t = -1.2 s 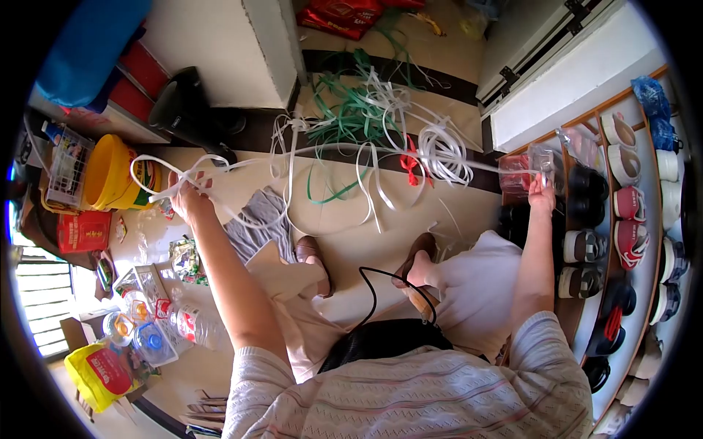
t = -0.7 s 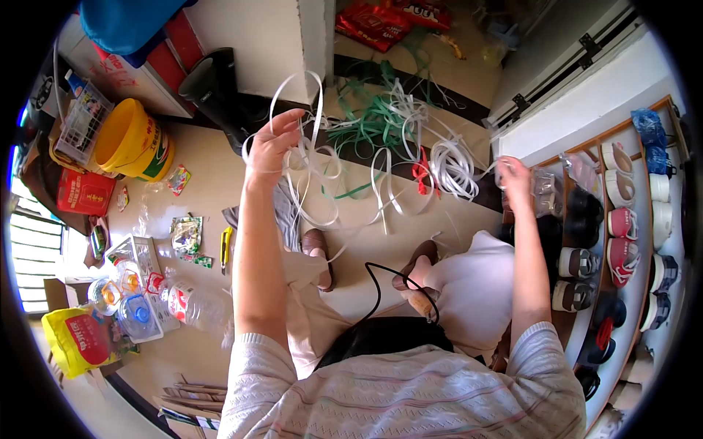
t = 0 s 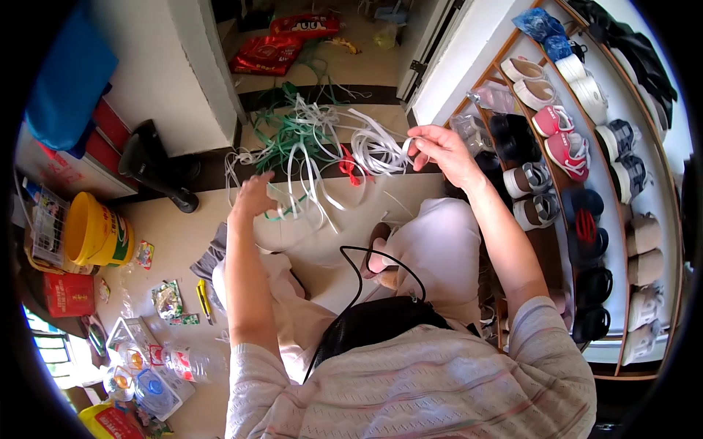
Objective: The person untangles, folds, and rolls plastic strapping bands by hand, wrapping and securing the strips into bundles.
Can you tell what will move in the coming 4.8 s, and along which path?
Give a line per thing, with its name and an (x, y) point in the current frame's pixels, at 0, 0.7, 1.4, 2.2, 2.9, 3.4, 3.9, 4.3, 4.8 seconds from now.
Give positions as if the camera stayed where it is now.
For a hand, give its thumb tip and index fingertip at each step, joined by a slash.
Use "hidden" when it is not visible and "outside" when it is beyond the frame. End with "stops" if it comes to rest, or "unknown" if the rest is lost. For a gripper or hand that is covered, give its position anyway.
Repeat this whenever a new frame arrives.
long white plastic strapping band: (335, 170) (425, 286) (483, 268) (442, 254) (459, 272) (457, 227) (471, 253) (478, 244) (474, 212)
left hand: (279, 199)/(272, 169) (437, 267)/(440, 241) (460, 276)/(465, 285) (423, 269)/(420, 252) (458, 241)/(472, 195) (456, 241)/(459, 176) (480, 258)/(486, 250) (462, 236)/(467, 196) (420, 228)/(429, 190)
right hand: (418, 142)/(410, 137) (434, 250)/(422, 241) (562, 176)/(535, 214) (480, 249)/(465, 247) (477, 242)/(463, 222) (493, 218)/(468, 212) (501, 223)/(467, 209) (500, 204)/(456, 203) (491, 174)/(476, 148)

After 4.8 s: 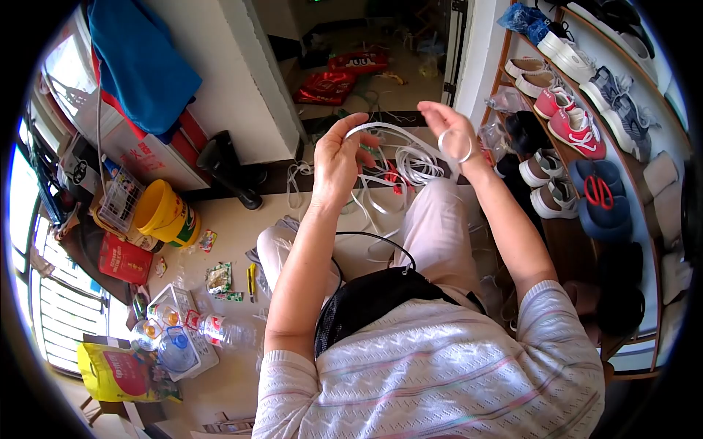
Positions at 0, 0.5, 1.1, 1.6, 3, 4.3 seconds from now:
long white plastic strapping band: (415, 140) (404, 165) (409, 154) (395, 126) (405, 145) (376, 166)
left hand: (355, 135)/(365, 118) (330, 142)/(333, 114) (405, 156)/(411, 153) (355, 117)/(364, 113) (380, 161)/(384, 167) (368, 132)/(368, 122)
right hand: (424, 114)/(422, 105) (433, 150)/(420, 168) (414, 149)/(404, 137) (383, 152)/(381, 154) (445, 103)/(438, 117) (371, 171)/(372, 174)

